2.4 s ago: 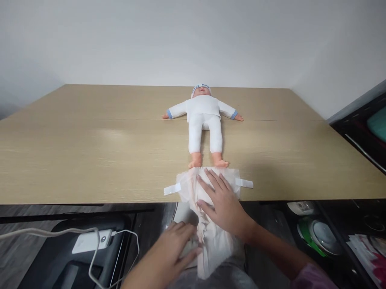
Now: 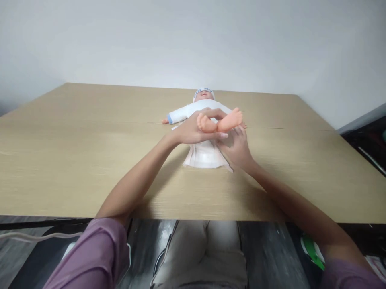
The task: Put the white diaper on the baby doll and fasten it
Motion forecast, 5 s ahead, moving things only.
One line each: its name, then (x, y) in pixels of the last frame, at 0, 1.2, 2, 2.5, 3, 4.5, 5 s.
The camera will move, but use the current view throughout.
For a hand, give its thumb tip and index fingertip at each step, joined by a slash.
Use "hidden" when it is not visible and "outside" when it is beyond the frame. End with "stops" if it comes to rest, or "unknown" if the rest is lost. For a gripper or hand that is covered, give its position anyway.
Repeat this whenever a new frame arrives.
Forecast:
baby doll in white outfit: (206, 115) (205, 119) (207, 128) stops
white diaper: (205, 151) (205, 150) (205, 150) (206, 129) (205, 130) (207, 140) (208, 138)
left hand: (228, 139)/(229, 126) (179, 160)/(194, 157) (195, 164)/(195, 155) (196, 113)/(194, 117) (198, 118)/(194, 119) (225, 137)/(223, 127) (219, 135)/(221, 109)
right hand: (215, 140)/(219, 129) (231, 155)/(216, 156) (221, 160)/(213, 155) (222, 120)/(219, 123) (214, 115)/(216, 122) (235, 130)/(238, 138) (218, 131)/(216, 126)

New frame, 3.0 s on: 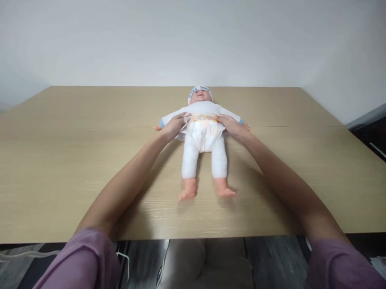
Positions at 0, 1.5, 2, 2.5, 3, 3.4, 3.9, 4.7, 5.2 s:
white diaper: (204, 132) (206, 144) (207, 143) (203, 143) (202, 146) (203, 147) (204, 146) stops
left hand: (195, 121)/(191, 121) (226, 141)/(223, 129) (220, 140)/(220, 110) (177, 141)/(173, 138) (174, 132)/(169, 141) (196, 124)/(189, 133) (191, 128)/(188, 126) (199, 163)/(193, 169) (201, 161)/(195, 163)
right hand: (213, 116)/(216, 124) (236, 132)/(240, 140) (218, 136)/(215, 129) (218, 142)/(212, 129) (187, 137)/(189, 132) (189, 136)/(188, 125) (196, 128)/(191, 124) (217, 164)/(216, 163) (210, 166)/(210, 161)

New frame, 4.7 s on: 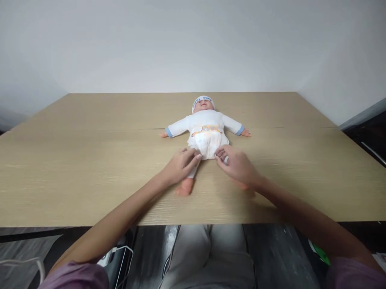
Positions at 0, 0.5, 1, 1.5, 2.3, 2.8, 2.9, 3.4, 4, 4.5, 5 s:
left hand: (202, 158)/(197, 164) (204, 157)/(199, 159) (205, 157)/(203, 157) (204, 156)/(195, 149) (203, 151)/(198, 153) (201, 149)/(199, 152) (200, 148)/(198, 150) (200, 149)/(196, 149) (194, 140)/(198, 129) (194, 142)/(201, 130) (191, 140)/(194, 125)
right hand: (218, 159)/(217, 159) (212, 162)/(212, 157) (212, 161)/(213, 157) (219, 152)/(225, 149) (215, 155)/(219, 154) (214, 156)/(216, 157) (214, 155)/(217, 156) (217, 154)/(219, 154) (224, 143)/(217, 128) (220, 146)/(214, 128) (229, 136)/(225, 122)

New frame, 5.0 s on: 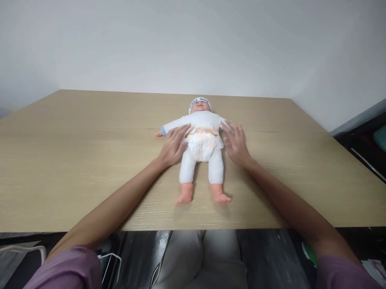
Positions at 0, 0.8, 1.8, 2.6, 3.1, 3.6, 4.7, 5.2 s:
baby doll in white outfit: (202, 133) (202, 137) outside outside outside outside outside outside
white diaper: (203, 144) (202, 148) outside outside outside outside hidden hidden
left hand: (185, 141)/(189, 126) (184, 130)/(180, 120) outside/(188, 285) outside outside outside outside outside
right hand: (225, 138)/(220, 124) (221, 130)/(225, 124) (268, 239)/(256, 215) outside outside outside unknown

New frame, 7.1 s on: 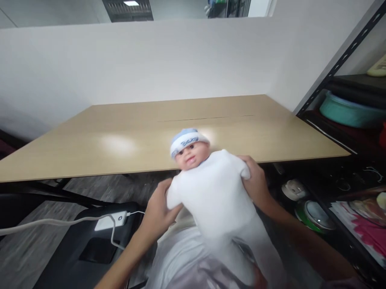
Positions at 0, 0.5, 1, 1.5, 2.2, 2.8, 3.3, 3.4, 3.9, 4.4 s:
baby doll in white outfit: (222, 213) (212, 170) (205, 151) (200, 124) (198, 116) (197, 109) stops
white diaper: hidden hidden hidden hidden hidden hidden (216, 194) (217, 196) (221, 197) (205, 174)
left hand: (180, 200)/(171, 183) (188, 156)/(184, 148) (178, 145)/(175, 142) (179, 121)/(173, 118) (175, 118)/(172, 113) (176, 129)/(174, 121) (207, 192)/(206, 192) (213, 186)/(210, 188) (216, 194)/(215, 191) (199, 170)/(201, 170)
right hand: (237, 171)/(232, 164) (235, 152)/(234, 148) (225, 138)/(227, 137) (217, 120)/(218, 117) (216, 115)/(217, 108) (217, 124)/(217, 114) unknown

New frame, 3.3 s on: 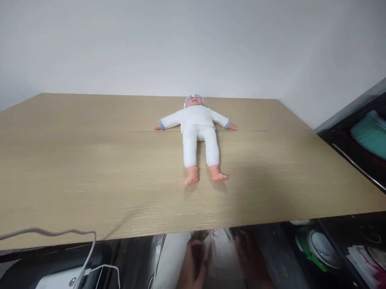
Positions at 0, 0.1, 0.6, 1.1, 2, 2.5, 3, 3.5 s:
white diaper: (220, 253) (220, 256) (233, 283) (212, 261) (216, 251) (216, 251) (218, 253) (208, 231)
left hand: (208, 251)/(205, 241) (216, 243)/(211, 236) outside/(220, 259) (203, 262)/(202, 235) (205, 256)/(205, 233) (205, 261)/(206, 245) (209, 262)/(210, 250) (186, 253)/(195, 231)

